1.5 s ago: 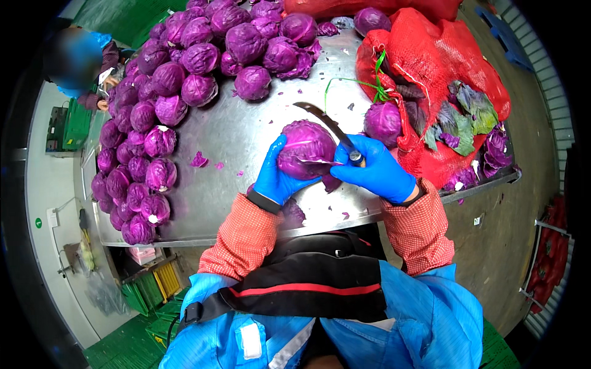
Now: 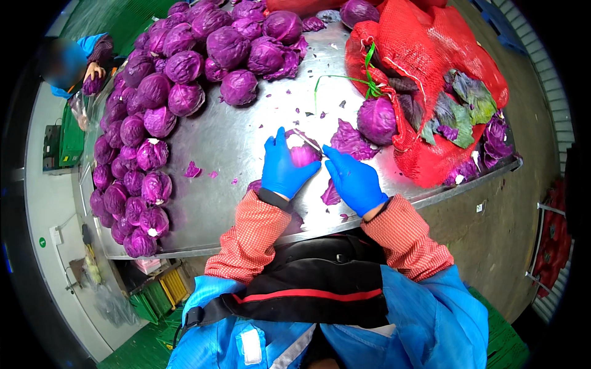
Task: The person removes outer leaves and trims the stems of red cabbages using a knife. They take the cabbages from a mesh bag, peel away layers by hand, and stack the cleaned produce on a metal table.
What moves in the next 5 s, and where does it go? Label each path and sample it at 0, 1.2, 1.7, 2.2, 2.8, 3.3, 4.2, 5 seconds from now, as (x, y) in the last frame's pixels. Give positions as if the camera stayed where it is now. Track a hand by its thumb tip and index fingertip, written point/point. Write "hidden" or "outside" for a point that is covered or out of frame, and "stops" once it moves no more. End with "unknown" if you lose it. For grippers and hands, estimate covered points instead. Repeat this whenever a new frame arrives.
red cabbage: (299, 155) (304, 153) (296, 164) (297, 165) (303, 170) (302, 155) (284, 144) (310, 148)
curved knife: (316, 146) hidden hidden (324, 166) hidden hidden (328, 160) (329, 140)
purple cabbage leaf: hidden hidden hidden hidden (322, 141) (350, 137) hidden (326, 109)
left hand: (316, 162)/(280, 128) (320, 169)/(285, 130) (306, 174)/(283, 136) (304, 167)/(287, 133) (315, 182)/(301, 137) (286, 152)/(285, 125) (254, 137)/(275, 126) (296, 181)/(269, 128)
right hand: (329, 168)/(328, 153) (335, 142)/(339, 139) (324, 158)/(329, 153) (340, 177)/(345, 172) (322, 138)/(326, 130) (372, 137)/(376, 137) (334, 170)/(335, 159) (330, 123)/(308, 132)

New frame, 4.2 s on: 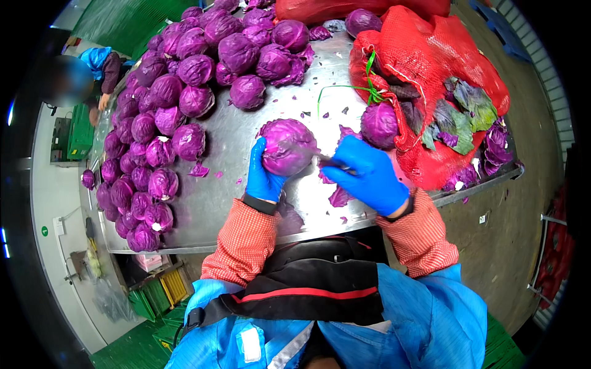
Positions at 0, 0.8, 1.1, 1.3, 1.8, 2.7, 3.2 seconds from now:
red cabbage: (287, 147) (311, 150) (305, 160) (310, 162) (313, 160) (307, 178) (311, 184)
curved knife: (327, 161) (331, 144) (326, 154) (322, 160) hidden hidden hidden
left hand: (259, 138)/(280, 129) (297, 180)/(274, 130) (313, 173)/(296, 137) (320, 173)/(298, 138) (324, 175)/(296, 138) (318, 186)/(304, 150) (315, 193)/(307, 155)
right hand: (333, 170)/(335, 160) (332, 127)/(311, 136) (324, 154)/(328, 154) (338, 177)/(339, 172) (338, 145)/(342, 140) (345, 189)/(351, 184) (351, 149)/(355, 143)

